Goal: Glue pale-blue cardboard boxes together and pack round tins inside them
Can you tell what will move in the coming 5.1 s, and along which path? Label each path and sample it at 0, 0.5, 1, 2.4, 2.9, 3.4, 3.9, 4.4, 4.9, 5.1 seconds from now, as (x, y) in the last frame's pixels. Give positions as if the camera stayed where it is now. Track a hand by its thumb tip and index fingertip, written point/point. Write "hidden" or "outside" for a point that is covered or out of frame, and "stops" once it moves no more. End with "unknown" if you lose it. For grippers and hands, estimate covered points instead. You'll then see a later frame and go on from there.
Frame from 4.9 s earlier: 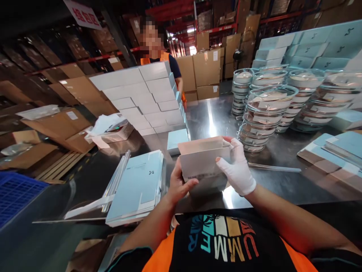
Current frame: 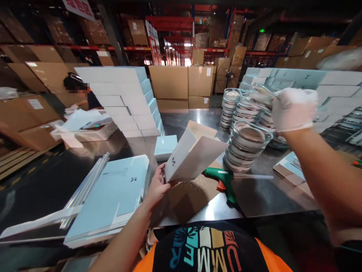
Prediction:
pale-blue cardboard box: (193, 153) (209, 180) (195, 187) (189, 181) (194, 179) (196, 179) (193, 181) (194, 184) (201, 181) (201, 172)
green hot glue gun: (223, 180) (223, 180) (223, 180) (226, 172) (220, 188) (238, 168) (223, 180) (215, 172) stops
round tin with clear lid: (266, 97) (231, 140) (192, 187) hidden hidden hidden hidden hidden hidden hidden
left hand: (178, 180)/(167, 163) (190, 205)/(186, 183) (190, 202)/(184, 184) (178, 182)/(178, 171) (192, 188)/(187, 175) (190, 187)/(185, 174) (182, 181)/(182, 170) (186, 185)/(182, 171) (193, 195)/(186, 169) (185, 177)/(182, 165)
right hand: (271, 100)/(272, 105) (224, 155)/(222, 136) (212, 196)/(206, 174) (225, 183)/(228, 177) (213, 195)/(219, 197) (224, 178)/(229, 178) (223, 167)/(225, 169) (205, 185)/(205, 175) (210, 172)/(211, 160) (218, 169)/(224, 151)

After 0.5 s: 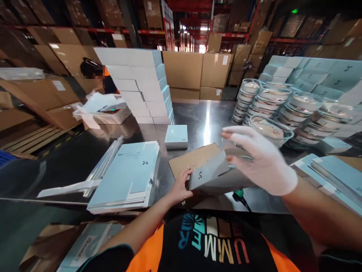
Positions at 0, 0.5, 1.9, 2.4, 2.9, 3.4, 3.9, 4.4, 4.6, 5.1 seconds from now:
pale-blue cardboard box: (218, 172) (204, 177) (199, 172) (204, 170) (206, 169) (203, 171) (203, 174) (210, 172) (210, 163) (177, 128)
green hot glue gun: (239, 194) (239, 194) (236, 167) (233, 181) (252, 164) (232, 174) (227, 165) stops
round tin with clear lid: (249, 134) (203, 177) hidden hidden hidden hidden hidden hidden hidden hidden
left hand: (197, 193)/(195, 173) (199, 191)/(194, 173) (189, 170)/(189, 160) (202, 178)/(198, 165) (201, 176)/(196, 164) (193, 170)/(193, 160) (197, 174)/(193, 161) (202, 185)/(196, 159) (195, 167)/(192, 155) (170, 123)/(169, 129)
right hand: (244, 147)/(243, 128) (224, 188)/(217, 166) (233, 178)/(237, 172) (224, 187)/(230, 190) (235, 172)/(240, 173) (235, 161)/(235, 163) (216, 177)/(216, 167) (221, 165)/(223, 153) (229, 162)/(237, 145) (194, 202)/(188, 184)

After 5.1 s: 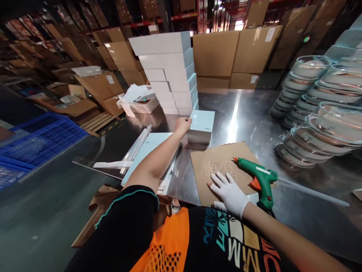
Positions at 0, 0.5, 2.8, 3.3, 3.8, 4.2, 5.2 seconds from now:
pale-blue cardboard box: (150, 153) (152, 161) hidden (301, 228) (280, 198) (259, 196) (215, 191)
green hot glue gun: (259, 178) (259, 178) (259, 178) (259, 178) (259, 178) (259, 178) (338, 179)
left hand: (195, 117)/(193, 123) (155, 152)/(144, 149) (192, 179)/(220, 186) unknown
right hand: (211, 205)/(207, 184) (211, 192)/(210, 176) (311, 231)/(292, 217) unknown

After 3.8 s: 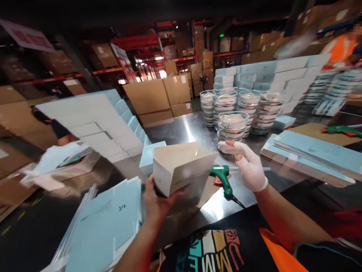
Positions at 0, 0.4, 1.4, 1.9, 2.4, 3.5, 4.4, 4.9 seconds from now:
pale-blue cardboard box: (182, 175) (185, 181) (170, 188) (174, 183) (173, 187) (177, 179) (181, 164) (196, 174)
green hot glue gun: (222, 176) (222, 176) (234, 149) (205, 168) hidden (214, 176) stops
round tin with clear lid: (232, 121) (232, 121) (232, 121) (232, 121) (232, 121) (232, 121) (226, 105) (197, 162)
left hand: (181, 187)/(156, 171) (186, 198)/(174, 180) (159, 184)/(155, 174) (178, 184)/(169, 174) (160, 182)/(158, 173) (176, 188)/(172, 160) (171, 193)/(158, 177) (190, 203)/(180, 188)
right hand: (226, 159)/(216, 148) (196, 165)/(194, 163) (218, 167)/(221, 155) (196, 174)/(200, 176) unknown

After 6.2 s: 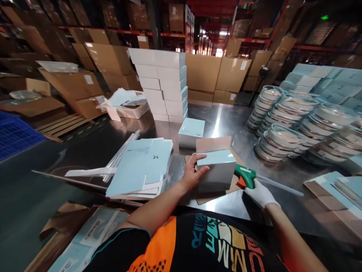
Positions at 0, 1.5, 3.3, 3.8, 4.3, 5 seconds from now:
pale-blue cardboard box: (216, 166) (215, 172) (192, 121) stops
pale-blue cardboard box: (140, 165) (140, 165) (140, 154) (216, 165) (227, 162) (212, 167)
green hot glue gun: (246, 175) (245, 178) (231, 168) (231, 168) hidden hidden
left hand: (208, 167)/(206, 157) (210, 163)/(206, 156) (131, 145)/(127, 145) (202, 173)/(200, 144) (216, 177)/(208, 159) (197, 162)/(198, 145)
right hand: (242, 186)/(243, 181) (247, 169)/(249, 179) (210, 120)/(210, 127) unknown

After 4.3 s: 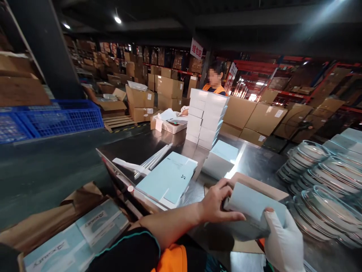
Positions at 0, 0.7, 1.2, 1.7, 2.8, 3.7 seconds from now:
pale-blue cardboard box: (255, 212) (242, 211) (252, 209) (258, 212) (265, 227) (240, 182)
round tin with clear lid: (337, 208) (337, 208) (337, 208) (337, 208) (337, 208) (349, 223)
left hand: (243, 225)/(235, 199) (230, 199)/(229, 181) (242, 205)/(235, 188) (244, 210)/(236, 192) (242, 211)/(244, 206) (221, 192)/(213, 169)

